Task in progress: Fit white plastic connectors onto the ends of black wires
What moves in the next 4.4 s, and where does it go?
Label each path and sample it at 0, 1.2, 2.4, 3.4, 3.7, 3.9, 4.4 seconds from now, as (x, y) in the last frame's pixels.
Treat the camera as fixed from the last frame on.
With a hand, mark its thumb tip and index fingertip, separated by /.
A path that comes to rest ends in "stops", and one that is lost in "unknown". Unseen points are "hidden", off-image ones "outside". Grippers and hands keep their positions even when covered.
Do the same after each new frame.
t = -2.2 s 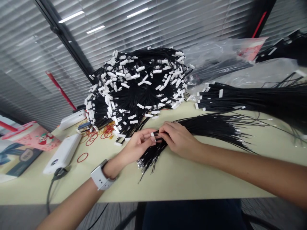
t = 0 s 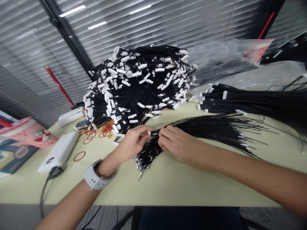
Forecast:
left hand: (150, 135)/(155, 133) (154, 135)/(153, 131) (154, 138)/(155, 135) stops
right hand: (169, 142)/(165, 149) (167, 134)/(167, 138) (167, 137)/(168, 142) (169, 138)/(169, 143) (169, 138)/(170, 144) (168, 138)/(169, 144) (163, 138)/(163, 140)

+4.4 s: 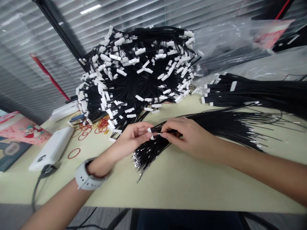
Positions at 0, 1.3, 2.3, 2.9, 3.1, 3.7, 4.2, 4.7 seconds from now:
right hand: (164, 134)/(163, 137) (166, 131)/(164, 137) (166, 131)/(168, 137) (166, 132)/(168, 137) (166, 132)/(168, 138) stops

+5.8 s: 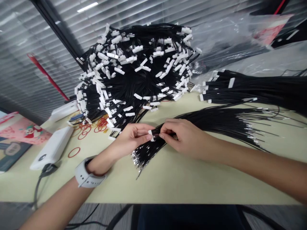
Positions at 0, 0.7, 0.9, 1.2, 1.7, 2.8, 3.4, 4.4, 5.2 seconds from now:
white plastic connector: (151, 135) (153, 136) (153, 132) (150, 130) (148, 128) (147, 128) (148, 130) (149, 131) (150, 132)
left hand: (153, 136)/(156, 130) (157, 137)/(159, 130) (157, 133)/(159, 127) (153, 130)/(156, 125) (152, 129)/(154, 125) (152, 130)/(152, 124) (152, 131)/(153, 125) stops
right hand: (164, 135)/(164, 140) (161, 133)/(162, 139) (162, 135)/(162, 133) (167, 127)/(165, 132) (166, 140)/(166, 147) (166, 129)/(168, 135) (167, 132)/(167, 136) (168, 133)/(166, 137) (163, 132)/(164, 137)

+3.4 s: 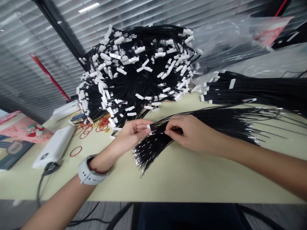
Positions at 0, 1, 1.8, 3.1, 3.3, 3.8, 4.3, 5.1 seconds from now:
left hand: (154, 131)/(155, 125) (154, 132)/(156, 126) (155, 132)/(157, 126) (156, 133)/(157, 127) (155, 133)/(157, 127) (156, 133)/(157, 127) (156, 132)/(158, 126) (150, 138)/(159, 139)
right hand: (169, 131)/(169, 136) (170, 133)/(168, 136) (165, 132)/(165, 136) (164, 131)/(165, 136) (167, 128)/(170, 132) (164, 133)/(167, 136) (162, 133)/(163, 136) (160, 149)/(157, 153)

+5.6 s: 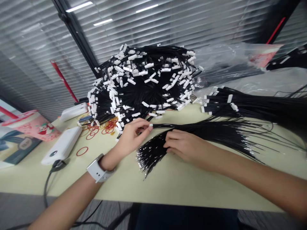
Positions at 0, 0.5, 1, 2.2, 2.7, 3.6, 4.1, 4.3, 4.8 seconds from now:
white plastic connector: (151, 126) (152, 136) (153, 137) (157, 141) (156, 140) (155, 138) (155, 138) (156, 139) (158, 140)
left hand: (152, 127)/(154, 127) (156, 135)/(157, 137) (156, 137)/(158, 135) (158, 141)/(160, 140) (158, 140)/(160, 139) (159, 138)/(160, 138) (159, 138)/(160, 138) (159, 139)/(160, 139) (161, 141)/(162, 142)
right hand: (168, 147)/(165, 151) (169, 139)/(165, 145) (169, 137)/(169, 142) (167, 134)/(167, 139) (167, 138)/(170, 140) (168, 134)/(161, 135) (169, 134)/(166, 138) stops

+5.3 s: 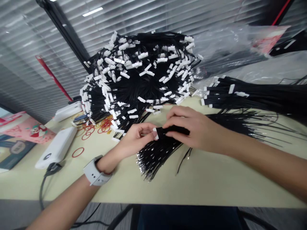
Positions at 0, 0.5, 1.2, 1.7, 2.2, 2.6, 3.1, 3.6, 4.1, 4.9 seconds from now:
white plastic connector: (156, 134) (151, 131) (150, 129) (149, 129) (150, 129) (149, 129) (149, 129) (149, 130) (150, 131) (154, 135)
black wire harness: (197, 121) (195, 120) (194, 121) (193, 121) (191, 123) (192, 122) (193, 122) (194, 121) (194, 122) (189, 127)
left hand: (158, 133)/(159, 134) (156, 129)/(156, 130) (154, 128)/(154, 125) (153, 129)/(153, 125) (154, 130)/(154, 126) (153, 129)/(154, 127) (154, 129)/(154, 126) (154, 130)/(154, 127) (154, 131)/(155, 127) (157, 133)/(159, 132)
right hand: (169, 132)/(166, 131) (183, 133)/(187, 139) (171, 127)/(169, 130) (178, 126)/(180, 131) (178, 128)/(180, 134) (180, 126)/(180, 130) (181, 125)/(181, 130) (181, 124)/(182, 130) (180, 125)/(181, 131) (171, 132)/(174, 136)

